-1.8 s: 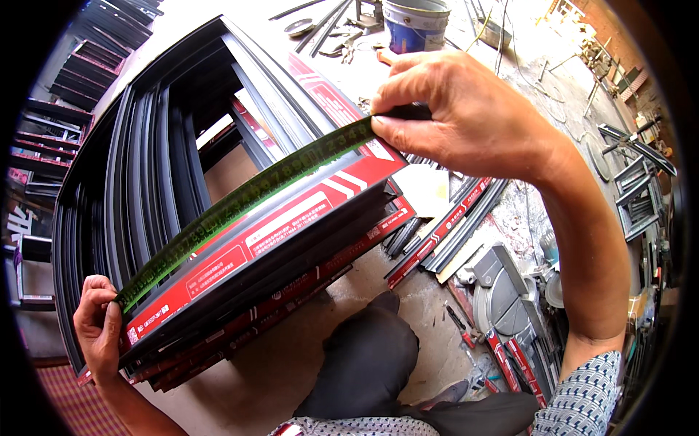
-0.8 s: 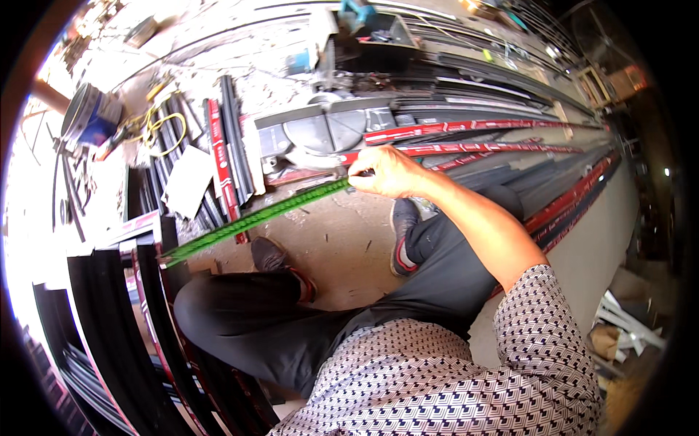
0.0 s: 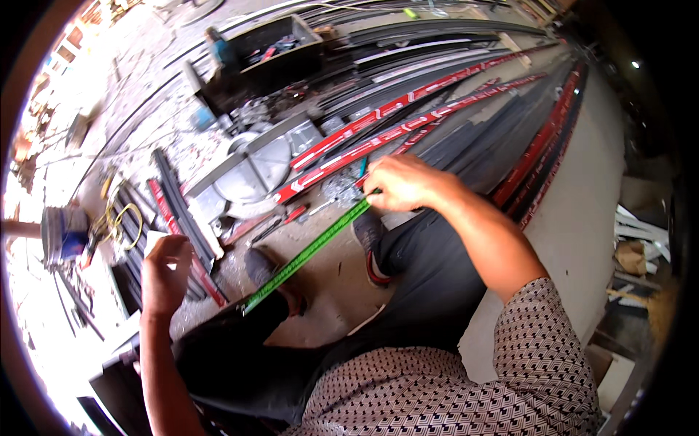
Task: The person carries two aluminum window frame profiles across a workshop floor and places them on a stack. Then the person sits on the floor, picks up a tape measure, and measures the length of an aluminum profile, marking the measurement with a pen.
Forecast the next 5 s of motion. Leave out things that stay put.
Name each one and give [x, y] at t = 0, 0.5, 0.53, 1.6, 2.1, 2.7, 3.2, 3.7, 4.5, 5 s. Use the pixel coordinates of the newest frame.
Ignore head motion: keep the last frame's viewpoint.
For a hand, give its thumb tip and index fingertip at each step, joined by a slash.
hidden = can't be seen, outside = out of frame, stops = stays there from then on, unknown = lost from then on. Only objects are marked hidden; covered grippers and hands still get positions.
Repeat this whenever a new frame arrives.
green tape measure: [313, 247] [334, 241] [336, 238] [359, 236] [350, 247] [351, 254] [349, 254] [351, 254] [351, 259] [355, 265]
long aluminum profile with red film: [399, 104] [407, 86] [408, 85] [419, 64] [388, 63] [379, 67] [383, 68] [381, 72] [396, 65] [396, 65]
left hand: [186, 250]/[185, 244] [301, 183]/[292, 169] [302, 181]/[293, 167] [311, 136]/[300, 124] [323, 107]/[312, 98] [327, 142]/[315, 134] [319, 109]/[305, 102] [309, 110]/[302, 101] [343, 176]/[331, 155] [327, 181]/[323, 175]
right hand: [375, 201]/[377, 196] [391, 207]/[400, 205] [392, 207]/[401, 205] [417, 212]/[423, 216] [418, 216]/[421, 210] [422, 215]/[421, 207] [421, 215]/[425, 210] [421, 213]/[427, 210] [424, 217]/[424, 209] [420, 215]/[421, 207]

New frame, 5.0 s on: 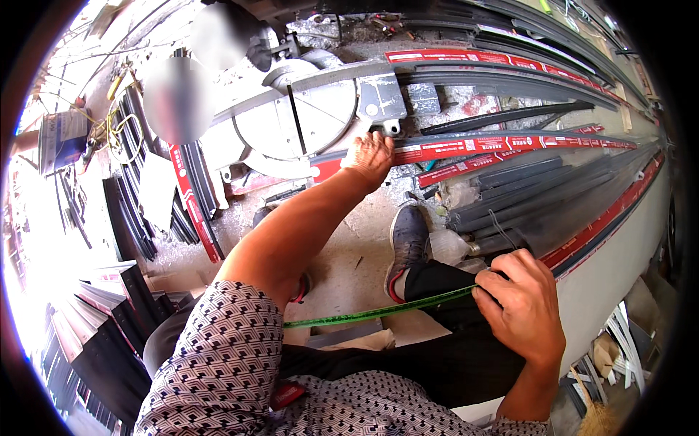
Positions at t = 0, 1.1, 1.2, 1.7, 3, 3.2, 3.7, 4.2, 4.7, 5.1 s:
green tape measure: [388, 311] [376, 299] [367, 284] [341, 203] [404, 193] [240, 199] [314, 141] [298, 125] [311, 119] [355, 179]
long aluminum profile with red film: [497, 143] [495, 123] [496, 124] [521, 157] [501, 162] [498, 160] [485, 127] [475, 115] [479, 122] [473, 132]
left hand: [383, 156]/[381, 146] [263, 147]/[260, 130] [243, 163]/[242, 131] [149, 221]/[143, 212] [148, 295]/[142, 296] [150, 294]/[143, 293] [169, 284]/[161, 277] [170, 266]/[161, 254] [172, 249]/[165, 241] [194, 224]/[187, 216]
right hand: [481, 291]/[487, 284] [460, 275]/[467, 270] [460, 262]/[465, 257] [453, 217]/[453, 208] [457, 189]/[460, 151] [456, 189]/[459, 154] [441, 166]/[449, 134] [422, 154]/[427, 121] [427, 157]/[434, 130] [430, 188]/[434, 180]

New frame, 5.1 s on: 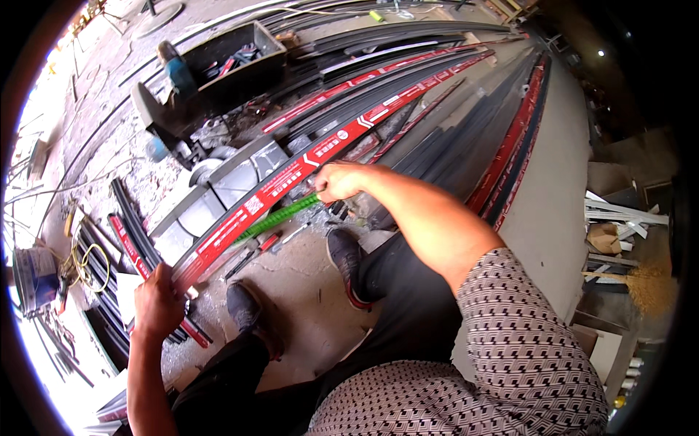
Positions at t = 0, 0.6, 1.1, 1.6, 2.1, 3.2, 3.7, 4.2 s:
green tape measure: [273, 220] [291, 265] [288, 266] [291, 264] [286, 243] [238, 226] [210, 240] [205, 239]
long aluminum profile with red film: [328, 147] [301, 157] [268, 185] [265, 184] [256, 192] [247, 202] stops
left hand: [176, 288]/[169, 281] [193, 258]/[186, 249] [199, 252]/[194, 241] [202, 255]/[191, 242] [177, 281]/[164, 285] [179, 279]/[174, 281] stops
right hand: [324, 199]/[326, 194] [343, 215]/[346, 209] [336, 208]/[339, 202] [338, 208]/[341, 202] [341, 200]/[344, 195] [288, 196]/[292, 192] [260, 199]/[265, 194] [254, 200]/[258, 195]

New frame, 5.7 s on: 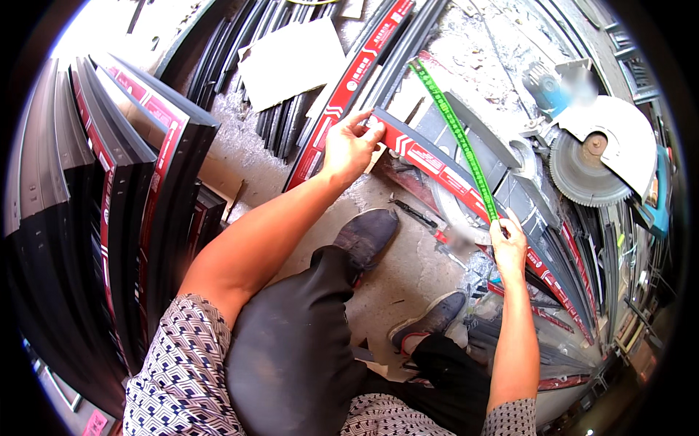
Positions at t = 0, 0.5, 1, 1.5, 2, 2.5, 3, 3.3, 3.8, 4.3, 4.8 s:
left hand: [385, 128]/[374, 111] [390, 126]/[377, 112] [389, 125]/[380, 113] [388, 123]/[382, 113] [388, 122]/[383, 113] [389, 126]/[380, 114] [390, 124]/[378, 112] [380, 114]/[385, 123] [378, 110]/[379, 116] stops

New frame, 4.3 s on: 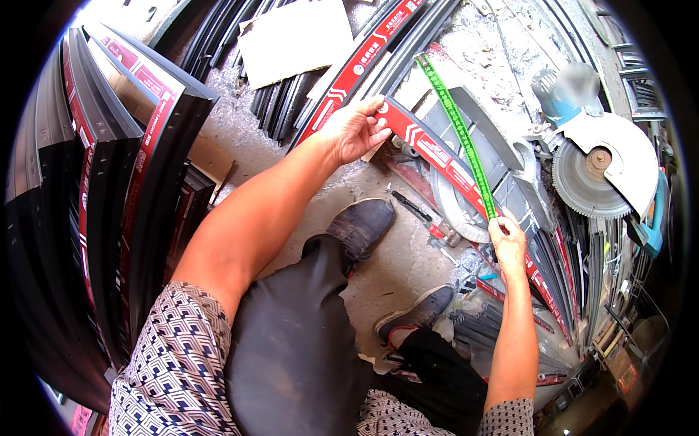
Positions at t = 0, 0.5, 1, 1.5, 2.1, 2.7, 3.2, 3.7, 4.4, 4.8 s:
green tape measure: [463, 133] [461, 135] [448, 158] [460, 176] [464, 184] [462, 182] [464, 183] [465, 184] [467, 186] [458, 176]
long aluminum profile with red film: [489, 213] [491, 214] [495, 218] [501, 221] [505, 225] [511, 234] stops
left hand: [381, 96]/[381, 105] [380, 97]/[381, 104] [369, 94]/[372, 101] [428, 145]/[430, 117] [420, 158]/[434, 131] [413, 153]/[430, 127] [413, 153]/[428, 127] [411, 152]/[427, 126] [413, 153]/[438, 132] [456, 220]/[488, 201]
right hand: [492, 222]/[491, 222] [492, 223]/[491, 224] [499, 232]/[500, 228] [504, 226]/[505, 226] [499, 225]/[501, 223] [496, 222]/[497, 222] [497, 224]/[502, 227] stops

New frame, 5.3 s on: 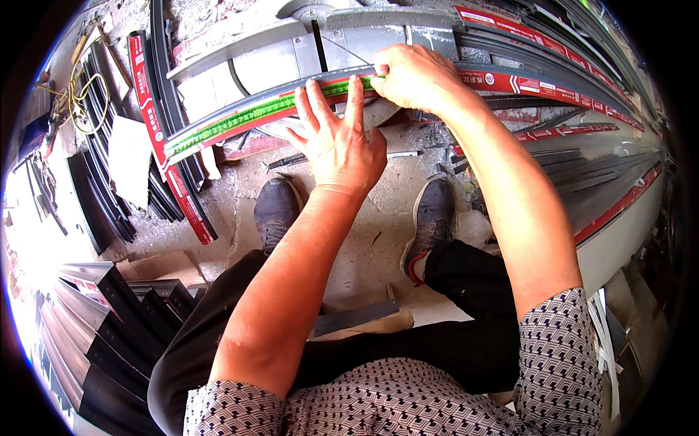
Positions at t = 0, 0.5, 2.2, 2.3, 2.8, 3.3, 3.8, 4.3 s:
white marker pen: [403, 154] [403, 154] [453, 127] [474, 106] [404, 41] [382, 56] [378, 62] [377, 63]
right hand: [375, 81]/[390, 75] [375, 81]/[390, 75] [440, 125]/[441, 127] [456, 98]/[461, 96] [379, 58]/[382, 49] [366, 70]/[365, 61] [366, 76]/[363, 65] [364, 76]/[361, 65]

